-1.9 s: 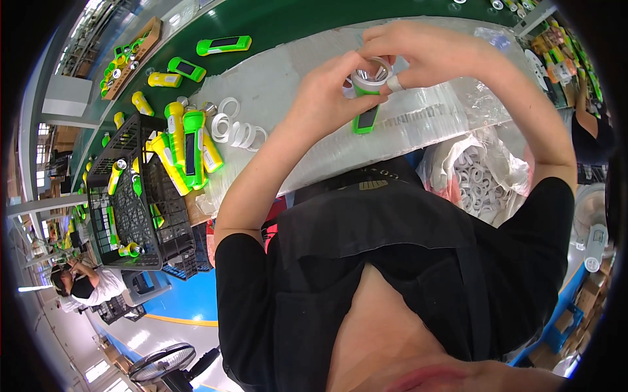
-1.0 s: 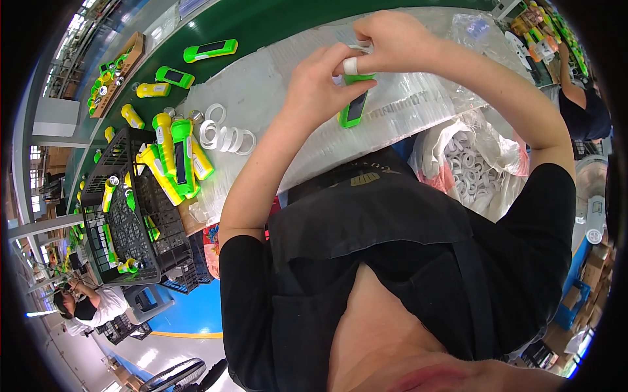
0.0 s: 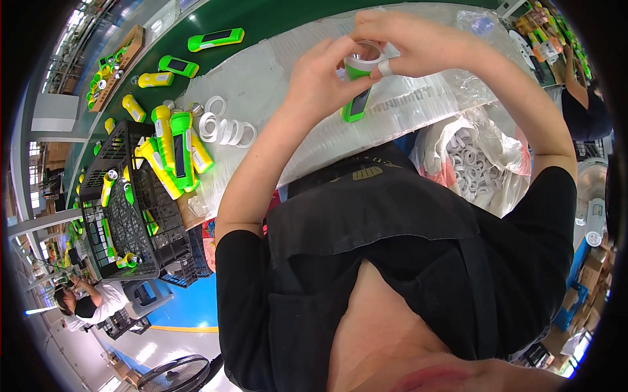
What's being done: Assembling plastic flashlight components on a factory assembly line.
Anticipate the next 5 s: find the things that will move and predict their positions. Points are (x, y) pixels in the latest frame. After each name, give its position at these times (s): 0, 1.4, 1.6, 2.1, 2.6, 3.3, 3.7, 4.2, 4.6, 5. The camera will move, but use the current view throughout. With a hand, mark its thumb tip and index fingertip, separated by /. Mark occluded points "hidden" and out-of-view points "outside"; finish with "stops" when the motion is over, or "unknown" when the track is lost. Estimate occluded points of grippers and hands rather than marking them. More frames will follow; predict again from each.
green and yellow flashlight: (357, 96) (358, 95) (357, 95) (358, 95) (358, 94) (359, 95) (360, 97) (357, 94) (351, 94) (342, 105)
white plastic ring: (364, 54) (367, 53) (366, 50) (368, 53) (367, 50) (371, 57) (371, 53) (369, 49) (346, 57) (322, 62)
left hand: (374, 74)/(362, 52) (377, 74)/(366, 51) (376, 74)/(364, 50) (379, 77)/(367, 53) (381, 73)/(370, 49) (382, 81)/(373, 59) (380, 79)/(372, 56) (375, 73)/(367, 49) (362, 73)/(343, 51) (361, 68)/(330, 29)
right hand: (367, 64)/(368, 43) (368, 68)/(359, 42) (373, 54)/(382, 30) (383, 69)/(375, 41) (372, 62)/(381, 38) (389, 68)/(378, 43) (372, 65)/(398, 48) (370, 66)/(384, 41) (332, 111)/(342, 76) (333, 131)/(323, 113)

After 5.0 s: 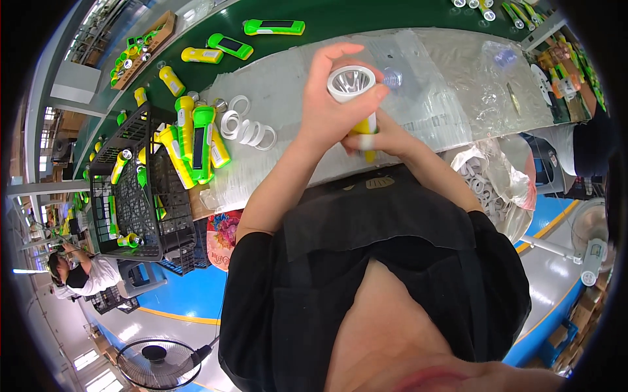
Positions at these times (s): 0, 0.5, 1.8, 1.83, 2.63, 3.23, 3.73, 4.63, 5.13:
green and yellow flashlight: (362, 122) (371, 114) (369, 109) (368, 104) (365, 4) stops
green and yellow flashlight: (274, 27) (274, 27) (274, 27) (274, 27) (273, 24) (337, 87) (355, 164) (357, 155) (355, 108)
white plastic ring: (351, 82) (365, 91) (346, 66) (344, 59) (370, 9) stops
left hand: (387, 94)/(362, 50) (397, 108)/(369, 53) (374, 70)/(372, 38) (376, 65)/(374, 31) (331, 59)/(326, 59) (281, 55)/(301, 52) (348, 145)/(348, 106) (336, 137)/(349, 113) (269, 120)/(256, 108)
right hand: (352, 148)/(344, 129) (346, 126)/(347, 100) (355, 127)/(346, 109) (353, 120)/(342, 97) (284, 33)/(276, 15) (321, 98)/(322, 65) (331, 135)/(320, 131) (342, 134)/(330, 123) (361, 81)/(340, 67)

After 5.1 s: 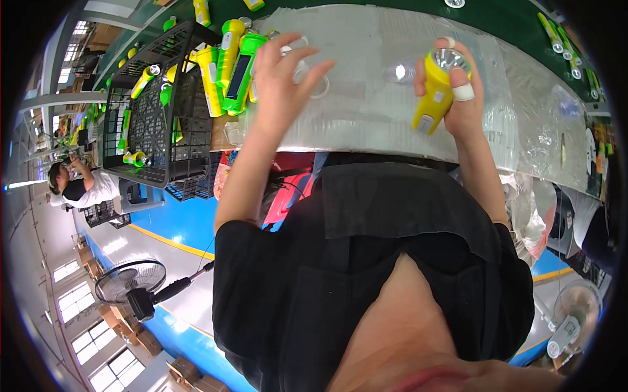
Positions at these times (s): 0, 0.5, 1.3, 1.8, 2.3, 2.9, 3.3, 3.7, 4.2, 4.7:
green and yellow flashlight: (437, 93) (437, 87) (454, 89) (467, 103) (464, 109) (450, 109) (450, 110) (449, 110) (452, 110) (473, 23)
white plastic ring: (316, 85) (349, 49) (438, 38) (452, 60) (469, 74) (471, 65) (471, 69) (470, 71) (480, 82) (496, 27)
left hand: (328, 69)/(318, 51) (347, 41)/(344, 43) (425, 61)/(428, 40) (438, 83)/(443, 58) (466, 100)/(462, 70) (471, 89)/(465, 61) (467, 95)/(464, 67) (468, 93)/(462, 62) (466, 100)/(478, 65) (453, 46)/(461, 14)
right hand: (450, 69)/(427, 45) (428, 60)/(425, 40) (426, 55)/(428, 35) (451, 77)/(458, 41) (479, 87)/(475, 68) (462, 69)/(501, 75) (484, 80)/(494, 64) (462, 80)/(473, 55) (468, 78)/(489, 70) (488, 19)/(485, 12)

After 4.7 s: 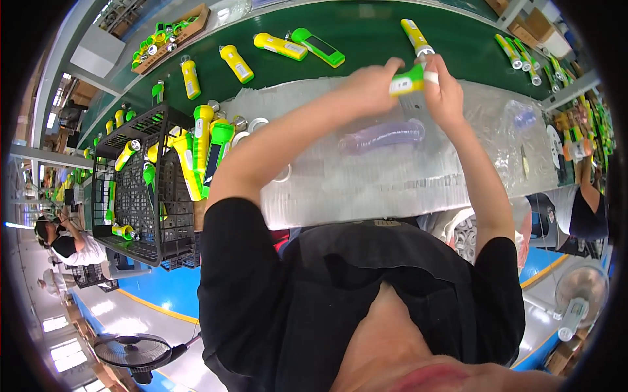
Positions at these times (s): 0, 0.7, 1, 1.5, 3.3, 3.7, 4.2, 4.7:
green and yellow flashlight: (407, 82) (449, 17) (449, 17) hidden hidden hidden hidden hidden
green and yellow flashlight: (318, 47) (320, 49) (335, 47) (368, 212) (372, 164) (373, 171) (385, 172) (387, 174)
white plastic ring: (431, 76) (463, 34) (463, 34) hidden hidden hidden hidden hidden
white plastic ring: (280, 171) (280, 171) (280, 171) (280, 171) (302, 135) (362, 137) (393, 142) (399, 141)
left hand: (396, 104)/(400, 69) (290, 46)/(297, 38) (301, 20)/(306, 16) (358, 188)/(369, 168) (305, 153)/(308, 135) (367, 163)/(366, 137) (388, 163)/(391, 135) (399, 158)/(398, 134)
right hand: (422, 70)/(420, 62) (323, 47)/(325, 18) (315, 52)/(320, 27) (348, 185)/(342, 168) (366, 145)/(362, 123) (367, 151)/(357, 123) (401, 154)/(401, 125) (401, 156)/(413, 130)

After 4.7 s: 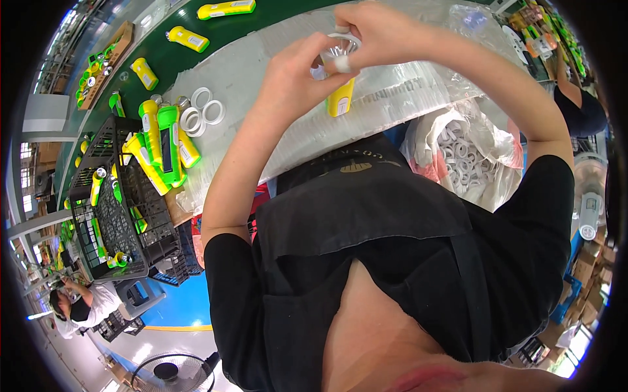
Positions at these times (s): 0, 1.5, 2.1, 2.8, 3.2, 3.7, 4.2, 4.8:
green and yellow flashlight: (341, 91) outside outside stops
green and yellow flashlight: (227, 9) (227, 9) (223, 7) (314, 107) (327, 123) (333, 120) (322, 131) (318, 130)
white plastic ring: (341, 52) outside outside stops
left hand: (349, 71)/(338, 46) outside (213, 16)/(215, 10) (299, 83)/(306, 59) (291, 85)/(282, 63) (299, 94)/(294, 66) (298, 109)/(309, 85) (291, 111)/(304, 78)
right hand: (348, 65)/(354, 39) outside (231, 17)/outside (285, 91)/(280, 84) (306, 94)/(293, 91) (315, 94)/(301, 89) (301, 104)/(288, 97) (295, 116)/(282, 106)

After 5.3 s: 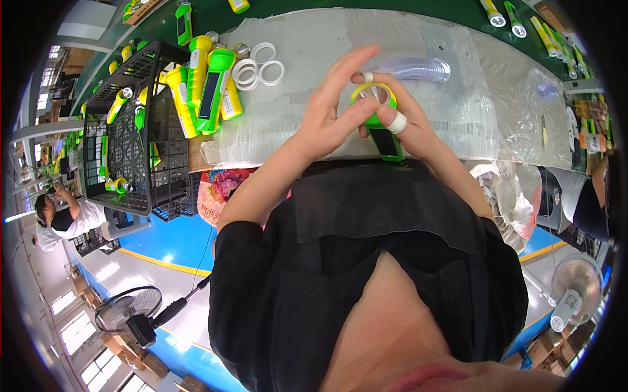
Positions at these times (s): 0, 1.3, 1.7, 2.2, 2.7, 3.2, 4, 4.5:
green and yellow flashlight: (384, 127) (397, 104) (413, 94) (418, 97) (433, 113) (432, 112) (428, 118) (426, 116)
white plastic ring: (263, 54) (263, 54) (267, 39) (401, 54) (434, 72) (442, 70) stops
left hand: (371, 98)/(373, 56) (368, 77)/(379, 44) (276, 44)/(279, 26) (396, 86)/(400, 59) (417, 98)/(422, 66) (437, 90)/(433, 63) stops
right hand: (376, 103)/(357, 77) (394, 91)/(379, 60) (393, 76)/(390, 52) (400, 67)/(390, 43) (437, 84)/(441, 48) (436, 82)/(456, 62) (441, 75)/(458, 60) (430, 75)/(453, 60)

